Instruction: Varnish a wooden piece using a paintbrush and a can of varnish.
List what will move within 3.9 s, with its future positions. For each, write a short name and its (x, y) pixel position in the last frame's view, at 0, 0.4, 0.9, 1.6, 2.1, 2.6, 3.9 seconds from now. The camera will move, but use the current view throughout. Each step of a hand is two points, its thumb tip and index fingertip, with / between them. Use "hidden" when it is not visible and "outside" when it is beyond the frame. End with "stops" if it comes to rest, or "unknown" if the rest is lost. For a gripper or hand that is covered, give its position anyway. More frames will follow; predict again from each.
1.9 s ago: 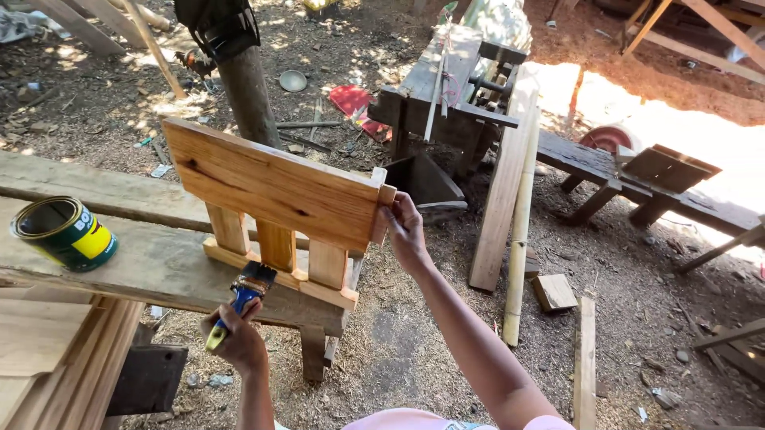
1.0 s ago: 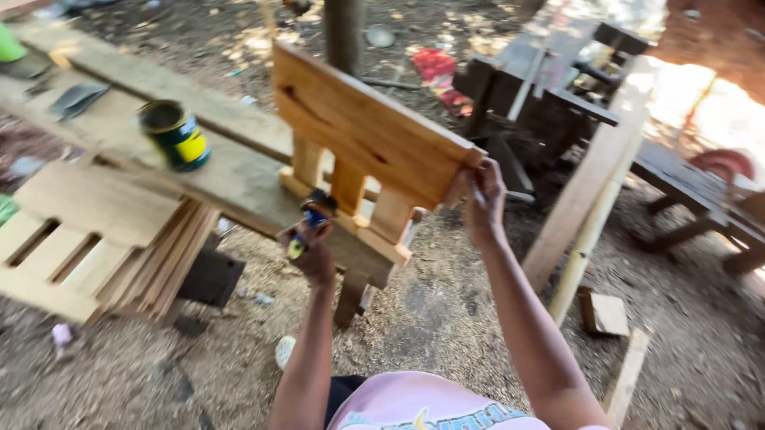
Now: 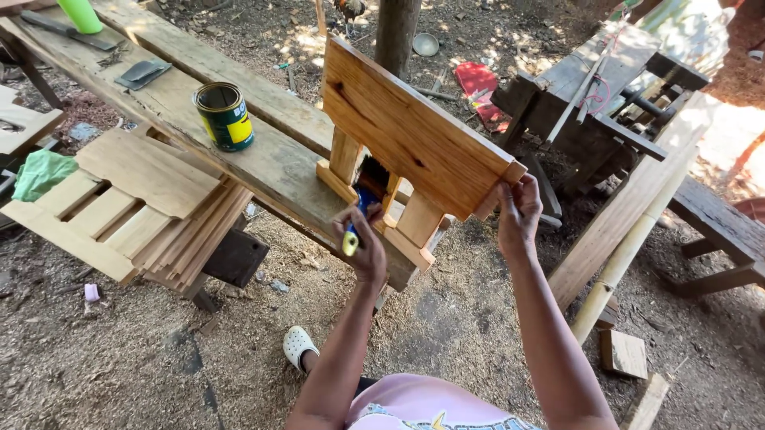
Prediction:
blue-handled paintbrush: (363, 201) (388, 228) (388, 219) (345, 191) (310, 170) (326, 173) (319, 177)
left hand: (359, 211)/(360, 213) (404, 251)/(401, 250) (409, 243)/(403, 242) (358, 209)/(355, 205) (288, 179)/(291, 180) (303, 181)/(307, 184) (309, 169)/(312, 173)
right hand: (503, 183)/(507, 176) (506, 183)/(512, 175) (506, 184)/(514, 174) (511, 190)/(522, 180) (513, 189)/(522, 175) (511, 187)/(521, 184) unknown

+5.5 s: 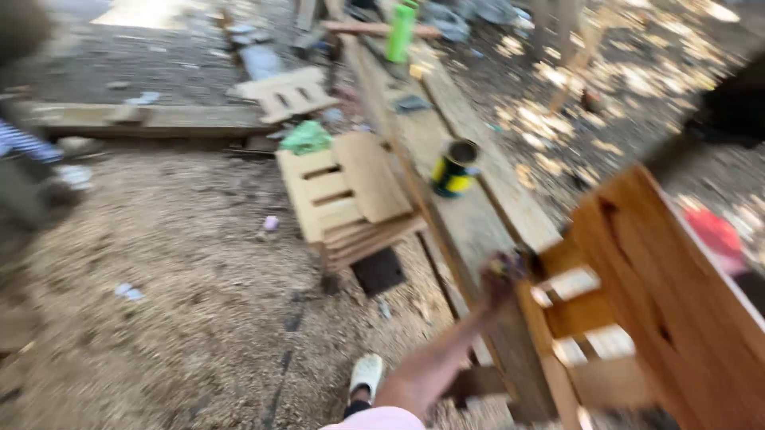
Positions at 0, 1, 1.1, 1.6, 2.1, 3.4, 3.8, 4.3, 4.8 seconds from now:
blue-handled paintbrush: (514, 264) (513, 248) (525, 257) (512, 277) (495, 230) (537, 251) (538, 247) (535, 236) (534, 229)
varnished slatted wooden panel: hidden (649, 317) (650, 317) (643, 315) (645, 300) (632, 298) (622, 292) (624, 296) (628, 303)
left hand: (508, 256)/(516, 259) (495, 243)/(498, 247) (507, 250)/(510, 254) (496, 268)/(499, 272) (483, 213)/(492, 219) (546, 253)/(534, 261) (539, 238)/(533, 248) (540, 234)/(535, 241) (538, 232)/(539, 236)

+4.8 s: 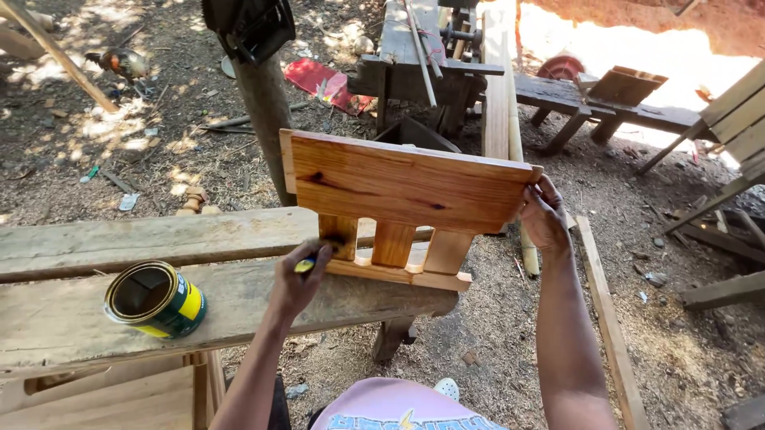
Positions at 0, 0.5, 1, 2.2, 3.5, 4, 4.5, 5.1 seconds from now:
blue-handled paintbrush: (318, 254) (308, 258) (310, 249) (103, 267) (61, 302) (69, 302) (119, 262) (115, 271)
varnished slatted wooden panel: (404, 201) (406, 204) (414, 202) (418, 191) stops
left hand: (324, 252)/(327, 253) (313, 252)/(317, 259) (320, 239)/(320, 249) (83, 232)/(98, 252) outside/(40, 302) outside/(8, 330) (83, 227)/(104, 248) (87, 236)/(109, 258)

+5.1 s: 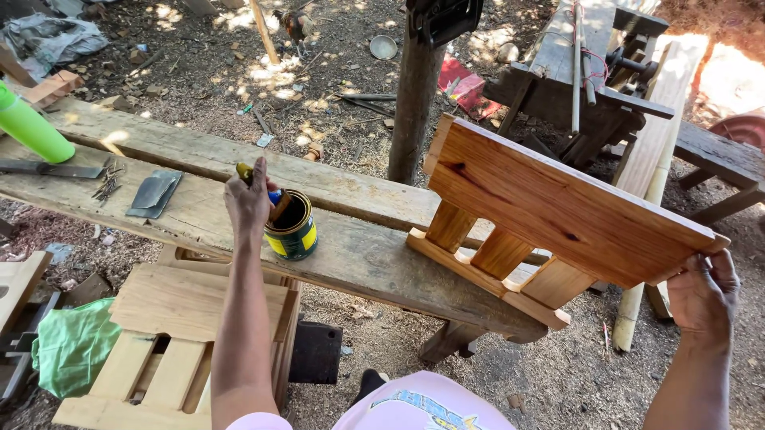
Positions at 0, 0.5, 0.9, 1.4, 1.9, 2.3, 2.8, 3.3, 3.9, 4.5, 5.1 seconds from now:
blue-handled paintbrush: (270, 195) (256, 189) (252, 198) (242, 207) (234, 217) (238, 215) (242, 214) (244, 215) (243, 215) (253, 217) (257, 218)
left hand: (264, 160)/(269, 183) (236, 149)/(252, 175) (225, 162)/(246, 187) (201, 184)/(220, 199) (183, 202)/(205, 212) (197, 199)/(216, 212) (193, 205)/(211, 213) (195, 207)/(213, 215) (197, 204)/(218, 215) (218, 207)/(237, 217) (224, 203)/(243, 216)

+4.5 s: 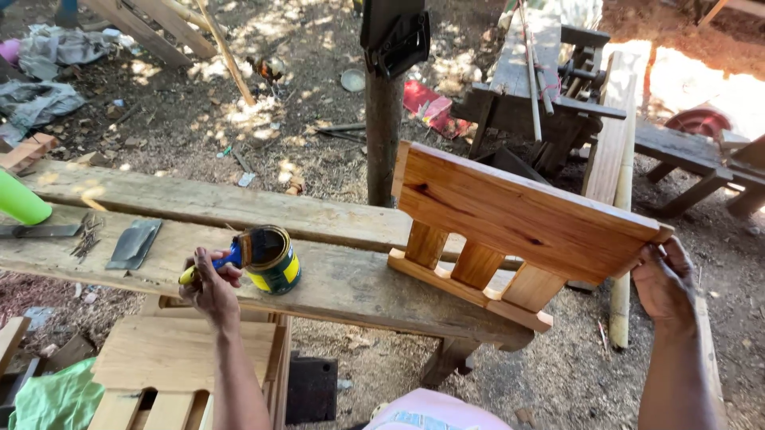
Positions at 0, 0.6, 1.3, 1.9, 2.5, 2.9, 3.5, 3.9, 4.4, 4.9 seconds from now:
blue-handled paintbrush: (232, 257) (236, 257) (235, 257) (230, 260) (251, 268) (461, 342) (517, 357) (543, 345) (535, 340) (539, 346)
varnished slatted wooden panel: (512, 231) (511, 231) (514, 232) (513, 226) (503, 221) (501, 220) (521, 238) (519, 239) (532, 239) (546, 240)
left hand: (195, 251)/(215, 259) (201, 246)/(221, 257) (201, 247)/(223, 257) (197, 254)/(219, 262) (191, 294)/(220, 290) (424, 370)/(437, 367) (489, 383)/(496, 375) (534, 348)/(535, 340) (524, 341)/(530, 337) (529, 349)/(534, 344)
right hand: (647, 247)/(651, 235) (644, 248)/(649, 235) (646, 248)/(651, 238) (645, 247)/(658, 235) (631, 238)/(634, 233) (621, 235)/(632, 232) (622, 239)/(634, 233) (621, 239)/(632, 233) (626, 238)/(636, 233) (631, 241)/(641, 236)

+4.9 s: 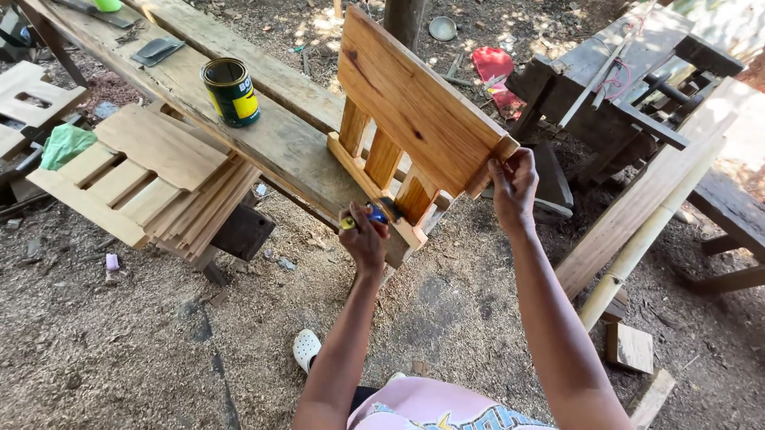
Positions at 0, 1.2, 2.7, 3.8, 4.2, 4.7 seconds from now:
blue-handled paintbrush: (372, 213) (367, 221) (379, 217) (373, 221) (357, 188) (368, 213)
left hand: (358, 206)/(371, 212) (344, 212)/(359, 215) (344, 224)/(359, 223) (344, 224)/(358, 223) (328, 194)/(346, 192) (339, 208)/(354, 211)

